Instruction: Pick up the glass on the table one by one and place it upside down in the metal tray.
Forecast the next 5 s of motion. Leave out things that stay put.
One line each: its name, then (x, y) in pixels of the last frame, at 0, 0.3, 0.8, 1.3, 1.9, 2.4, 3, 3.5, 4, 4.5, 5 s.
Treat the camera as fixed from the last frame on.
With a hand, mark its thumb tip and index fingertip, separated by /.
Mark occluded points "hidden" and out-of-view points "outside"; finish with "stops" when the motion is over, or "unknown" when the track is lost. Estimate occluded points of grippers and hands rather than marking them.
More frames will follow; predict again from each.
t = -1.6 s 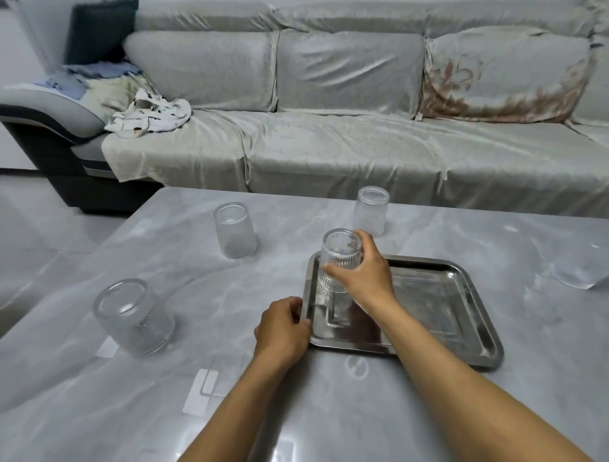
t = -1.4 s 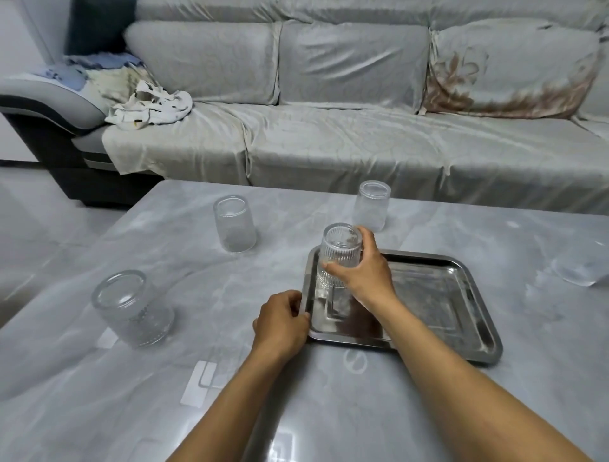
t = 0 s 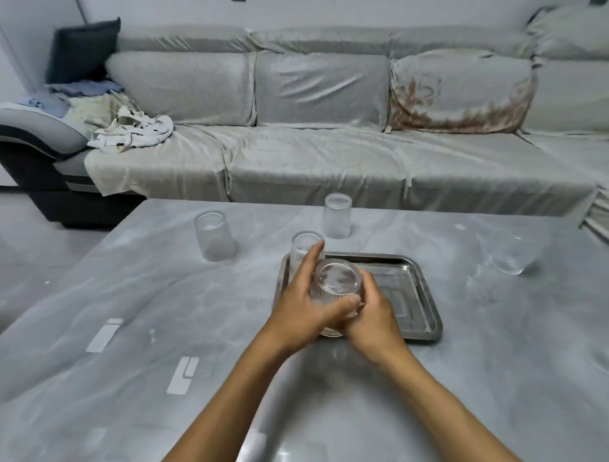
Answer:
clear ribbed glass: (336, 291) (379, 270) (347, 261) stops
clear ribbed glass: outside outside outside outside outside (381, 289) (387, 269) (393, 264) (385, 259) stops
clear ribbed glass: (517, 251) (517, 251) (517, 251) (517, 251) (517, 251) (517, 251) (517, 251) (517, 251) (517, 251) (523, 258) (407, 263)
left hand: (349, 293)/(325, 246) (277, 315)/(273, 312) (276, 311)/(278, 311) (293, 305)/(289, 277) (340, 335)/(338, 301) (402, 318)/(364, 266) (355, 287)/(345, 264) (289, 307)/(286, 287) (303, 306)/(303, 285) (324, 303)/(328, 284) (330, 260)/(334, 263)
right hand: (323, 313)/(343, 272) (358, 278)/(389, 256) (331, 272)/(356, 245) (384, 305)/(414, 266) outside (397, 287)/(392, 267) (371, 285)/(400, 242) (380, 269)/(406, 245) (396, 274)/(412, 237) (510, 273)/(522, 234) (419, 263)/(416, 270)

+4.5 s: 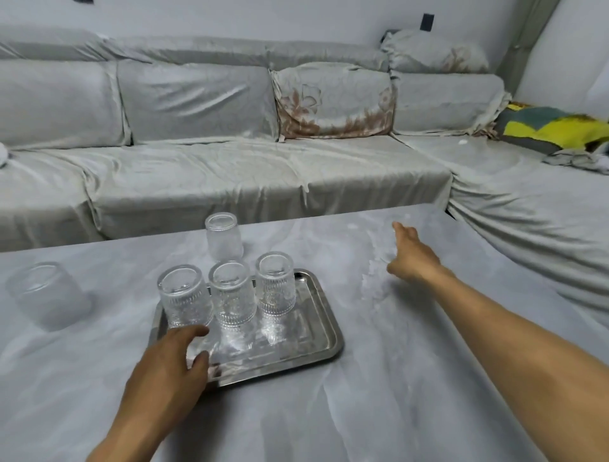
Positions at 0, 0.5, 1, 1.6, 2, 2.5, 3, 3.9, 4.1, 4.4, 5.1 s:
clear ribbed glass: (403, 248) (285, 285) (143, 321) (173, 343) (166, 346) (166, 346) (171, 344) (180, 342) stops
clear ribbed glass: (48, 296) (48, 296) (48, 296) (48, 296) (48, 296) (47, 286) (223, 306) (233, 332) stops
left hand: (204, 352)/(208, 326) (189, 304)/(201, 303) (171, 312)/(119, 286) (205, 332)/(169, 297) (43, 302)/outside (84, 278)/(49, 270) (232, 340)/(207, 256) (181, 344)/(181, 326) (184, 341)/(183, 323) (96, 320)/(108, 310) (99, 283)/(114, 270)
right hand: (394, 266)/(398, 227) (294, 284)/(293, 291) (203, 335)/(207, 303) (217, 333)/(213, 317) (171, 371)/(159, 359) (182, 360)/(174, 342) (209, 299)/(223, 270) (218, 348)/(229, 309) (217, 345)/(228, 304) (213, 282)/(228, 239) (209, 250)/(211, 205)

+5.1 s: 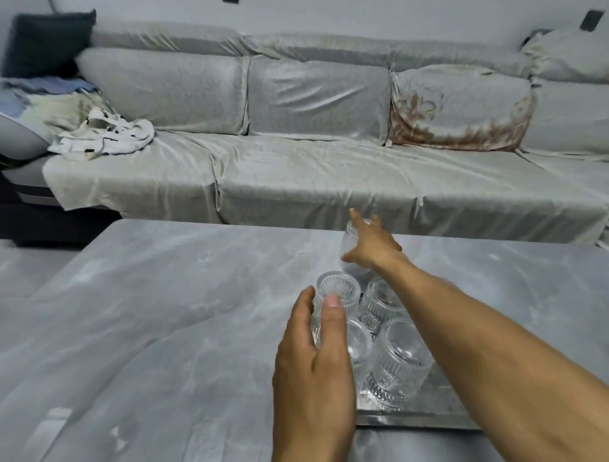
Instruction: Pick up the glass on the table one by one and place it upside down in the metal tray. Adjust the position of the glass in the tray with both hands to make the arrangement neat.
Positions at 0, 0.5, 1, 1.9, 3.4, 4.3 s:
clear ribbed glass: (448, 315) (448, 315) (448, 315) (448, 315) (461, 298) (442, 302)
clear ribbed glass: (354, 351) (354, 351) (354, 351) (354, 351) (347, 363) (342, 363)
clear ribbed glass: (356, 244) (406, 226) (537, 373) (483, 383) stops
left hand: (327, 294)/(315, 275) (367, 314)/(352, 290) (401, 341)/(371, 309) (334, 356)/(321, 301) (365, 332)/(347, 288) (314, 302)/(326, 307)
right hand: (346, 257)/(354, 210) (398, 236)/(413, 189) (517, 380)/(547, 312) (526, 393)/(506, 293) (405, 333)/(394, 286) (487, 299)/(450, 298)

